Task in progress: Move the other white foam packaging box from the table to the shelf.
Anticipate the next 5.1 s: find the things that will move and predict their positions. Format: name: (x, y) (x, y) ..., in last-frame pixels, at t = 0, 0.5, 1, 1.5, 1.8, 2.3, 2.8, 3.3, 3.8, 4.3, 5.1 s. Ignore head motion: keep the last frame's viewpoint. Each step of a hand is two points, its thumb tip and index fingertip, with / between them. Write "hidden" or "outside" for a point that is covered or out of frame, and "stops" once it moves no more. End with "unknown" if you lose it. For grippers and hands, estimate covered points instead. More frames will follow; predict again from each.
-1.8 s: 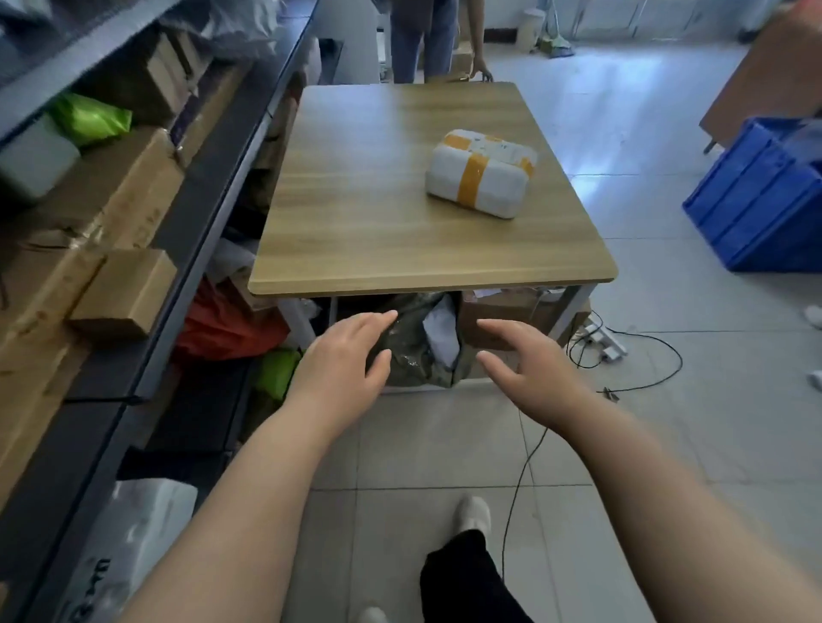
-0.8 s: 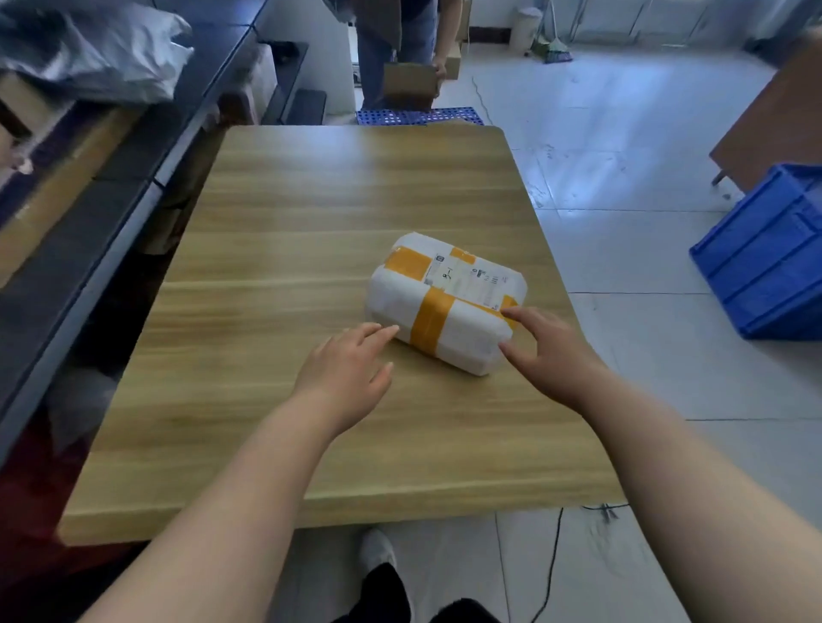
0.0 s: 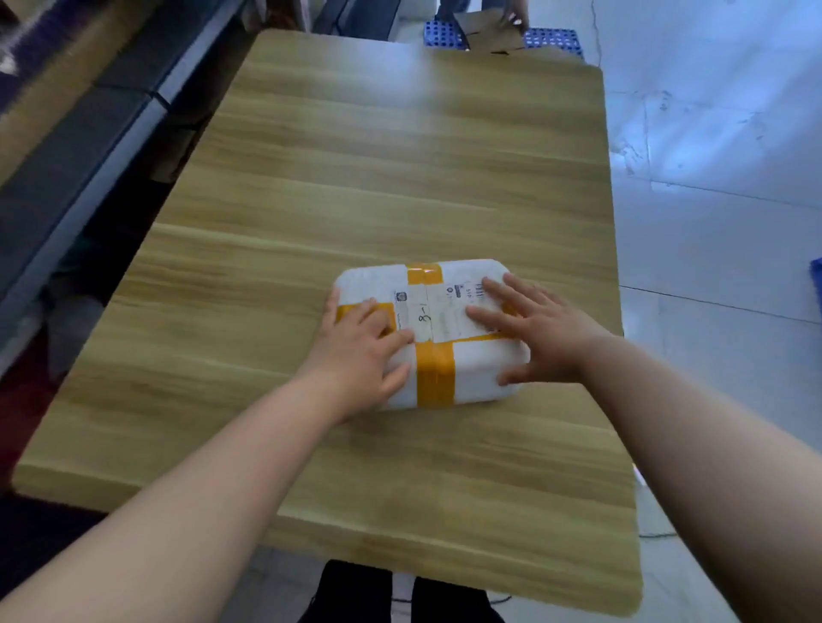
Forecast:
wide white foam box with orange tape: (430, 334) (410, 335) (384, 326) (185, 437) outside outside hidden hidden hidden hidden hidden
left hand: (413, 360)/(414, 329) (354, 308)/(348, 260) (325, 340)/(299, 291) (125, 531)/(30, 504) outside unknown
right hand: (494, 374)/(469, 298) (450, 363)/(492, 317) (383, 352)/(456, 315) (202, 448)/(249, 345) outside outside unknown

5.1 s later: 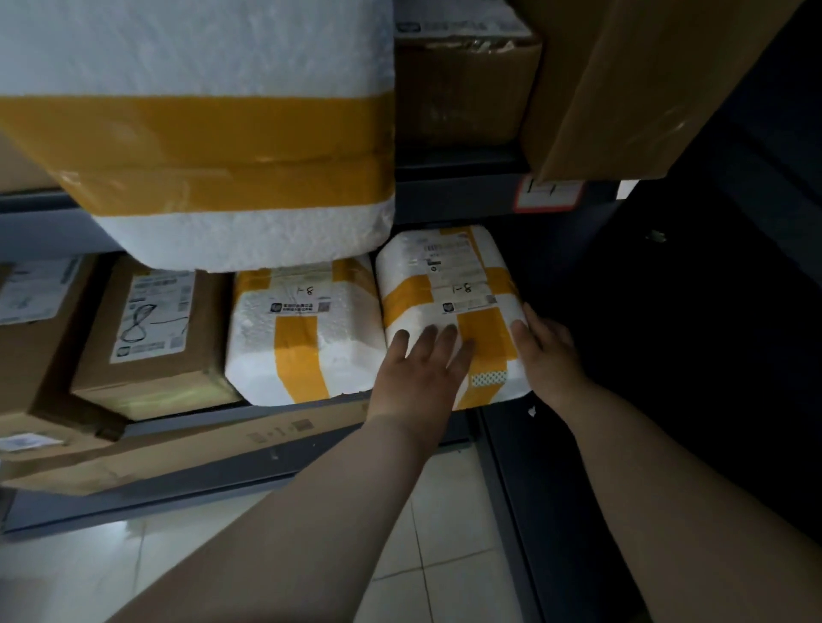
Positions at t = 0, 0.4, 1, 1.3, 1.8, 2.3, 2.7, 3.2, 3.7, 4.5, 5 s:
wide white foam box with orange tape: (452, 315) (444, 311) (425, 339) stops
left hand: (450, 384)/(472, 321) (433, 373)/(442, 306) (96, 576)/(88, 392) unknown
right hand: (512, 315)/(520, 300) (490, 325)/(515, 280) (237, 524)/(252, 360) unknown

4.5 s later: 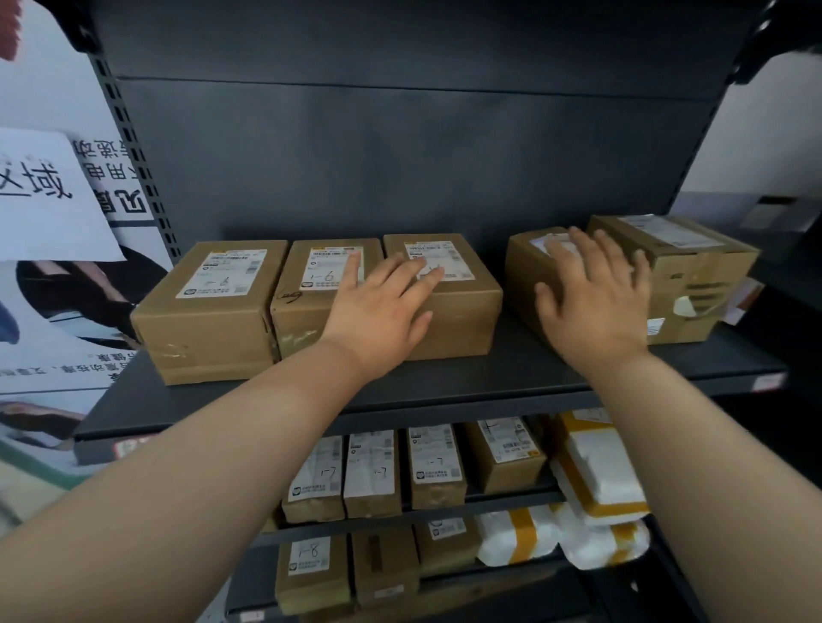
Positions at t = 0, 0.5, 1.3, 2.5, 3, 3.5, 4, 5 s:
large cardboard box with white label: (212, 308) (212, 308) (212, 308) (212, 308) (212, 308) (187, 298) (207, 287) (209, 313)
large cardboard box with shiny tape: (321, 293) (321, 293) (321, 293) (321, 293) (346, 297) (318, 297) (326, 286) (329, 316)
large plain cardboard box with label: (443, 293) (447, 286) (448, 286) (460, 282) (443, 276) (436, 266) (433, 274) (436, 306)
narrow taped cardboard box: (546, 276) (523, 266) (518, 283) (506, 273) (515, 281) stops
printed cardboard box with torn sticker: (678, 276) (678, 276) (634, 279) (602, 273) stops
left hand: (431, 308)/(437, 259) (522, 302)/(524, 252) (541, 281)/(538, 247) (490, 308)/(488, 234) (402, 329)/(391, 263) (304, 327)/(288, 255) (301, 334)/(310, 269) (322, 553)/(307, 486)
right hand: (541, 281)/(555, 238) (536, 300)/(529, 267) (650, 252)/(658, 232) (522, 325)/(511, 275) (438, 319)/(415, 277) (383, 324)/(352, 286) (382, 333)/(367, 295) (361, 514)/(352, 457)

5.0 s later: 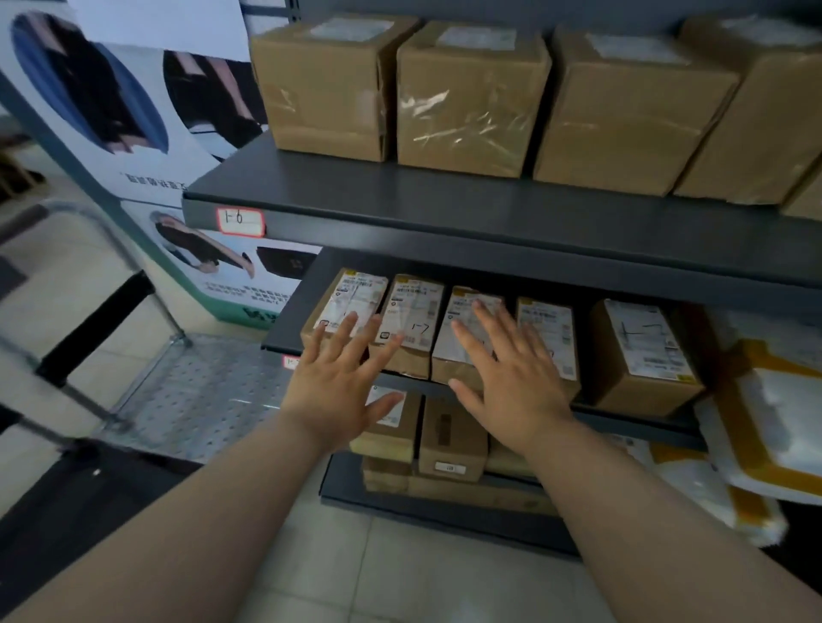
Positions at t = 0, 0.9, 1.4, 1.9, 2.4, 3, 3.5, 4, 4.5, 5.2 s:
long white foam box with orange band: (771, 405) (771, 405) (771, 405) (771, 405) (771, 405) (771, 405) (787, 402) (725, 384) (674, 356) (725, 361)
small labelled cardboard box: (344, 308) (313, 297) stops
small labelled cardboard box: (408, 324) (372, 309) (369, 302) (373, 307) stops
small labelled cardboard box: (462, 334) (426, 316) stops
small labelled cardboard box: (550, 344) (550, 344) (535, 341) (481, 330) (489, 327) stops
taller labelled cardboard box: (642, 357) (642, 357) (642, 357) (642, 357) (602, 347) (561, 332) (571, 330) stops
low labelled cardboard box: outside outside outside outside outside outside outside outside outside (786, 365)
left hand: (401, 393)/(398, 325) (366, 339)/(365, 295) (408, 349)/(410, 297) (412, 343)/(415, 297) (502, 359)/(510, 313) (536, 362)/(540, 310) (819, 472)/(819, 393) (741, 417)/(734, 352) (659, 366)/(664, 312) (786, 401)/(792, 351)
right hand: (450, 371)/(453, 309) (394, 347)/(403, 306) (503, 366)/(529, 330) (493, 338)/(512, 299) (585, 366)/(616, 328) (583, 355)/(601, 313) outside (756, 404)/(773, 364) (679, 362)/(692, 319) (767, 407)/(779, 360)

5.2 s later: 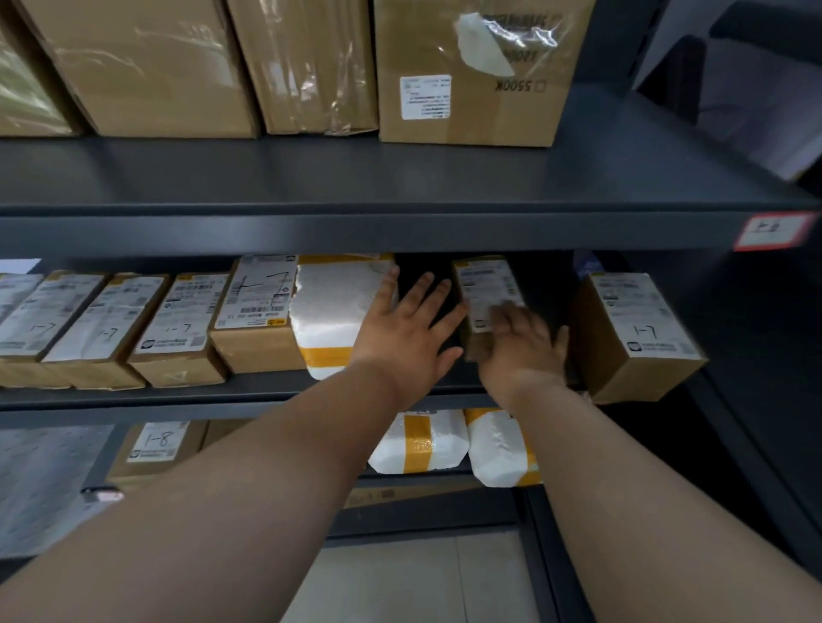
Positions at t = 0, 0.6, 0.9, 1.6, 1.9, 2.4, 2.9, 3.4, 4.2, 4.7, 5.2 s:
long white foam box with orange band: (337, 312) (337, 312) (337, 312) (337, 312) (337, 312) (337, 312) (342, 307) (353, 305) (374, 306) stops
small labelled cardboard box: (39, 328) (39, 328) (39, 328) (39, 328) (39, 328) (39, 328) (39, 328) (39, 328) (30, 320) (72, 313) (64, 306)
small labelled cardboard box: (107, 330) (107, 330) (107, 330) (107, 330) (107, 330) (107, 330) (107, 330) (107, 330) (112, 308) (131, 300) (143, 297)
small labelled cardboard box: (182, 329) (182, 329) (182, 329) (182, 329) (182, 329) (182, 329) (182, 329) (180, 305) (210, 296) (196, 300) (217, 297)
taller labelled cardboard box: (257, 312) (257, 312) (257, 312) (257, 312) (257, 312) (257, 312) (257, 312) (258, 295) (279, 296) stops
low labelled cardboard box: (489, 302) (431, 299) (431, 299) (431, 299) (431, 299) (431, 299) (431, 299) (431, 299) (431, 299) hidden hidden
medium labelled cardboard box: (635, 335) (661, 327) (624, 333) (519, 298) (499, 293) (498, 288) (498, 288) (498, 288) hidden hidden hidden
left hand: (466, 340)/(473, 286) (432, 326)/(426, 259) (419, 340)/(408, 270) (349, 336)/(338, 267) (345, 333)/(334, 266) (293, 367)/(275, 294) (237, 397)/(230, 334) (250, 361)/(252, 304) (62, 384)/(65, 322) outside (39, 445)/(62, 385)
right hand: (482, 347)/(494, 298) (550, 321)/(567, 265) (608, 367)/(645, 303) (495, 325)/(509, 273) (470, 317)/(482, 263) (430, 353)/(438, 287) (327, 386)/(306, 333) (321, 366)/(290, 323) (147, 383)/(163, 336) (45, 387)/(69, 330) (86, 438)/(85, 385)

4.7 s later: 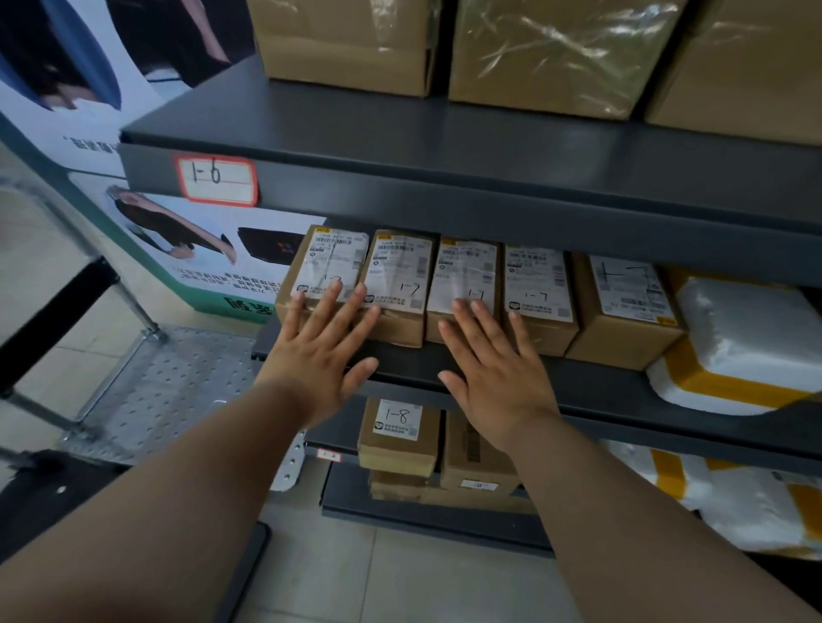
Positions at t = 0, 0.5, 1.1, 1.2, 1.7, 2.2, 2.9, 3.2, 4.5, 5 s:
small white foam box with orange tape: (661, 473) (661, 473) (661, 473) (661, 473) (661, 473) (661, 473) (661, 473) (661, 473) (631, 429) (633, 438)
cardboard box with yellowish tape: (399, 435) (399, 435) (399, 435) (399, 435) (402, 422) (400, 398) (400, 395) (391, 390) stops
long cardboard box with barcode: (480, 456) (480, 456) (480, 456) (480, 456) (472, 449) (466, 451) (465, 446) (483, 451) (481, 415) (483, 409)
cardboard box marked 8: (558, 447) (558, 447) (558, 447) (558, 447) (558, 447) (558, 447) (558, 447) (546, 441) (542, 415) (546, 415)
left hand: (376, 355)/(373, 296) (420, 425)/(434, 367) (432, 505)/(425, 448) (429, 484)/(421, 434) (417, 453)/(413, 412) (412, 422)/(416, 384) (426, 430)/(426, 385) (492, 449)/(497, 406) (533, 431)/(529, 393) (570, 442)/(561, 401)
right hand: (444, 370)/(445, 312) (456, 426)/(448, 370) (482, 495)/(480, 449) (470, 479)/(472, 434) (457, 448)/(458, 408) (454, 443)/(456, 396) (456, 437)/(458, 394) (527, 470)/(537, 421) (591, 447)/(601, 409) (700, 460)/(726, 429)

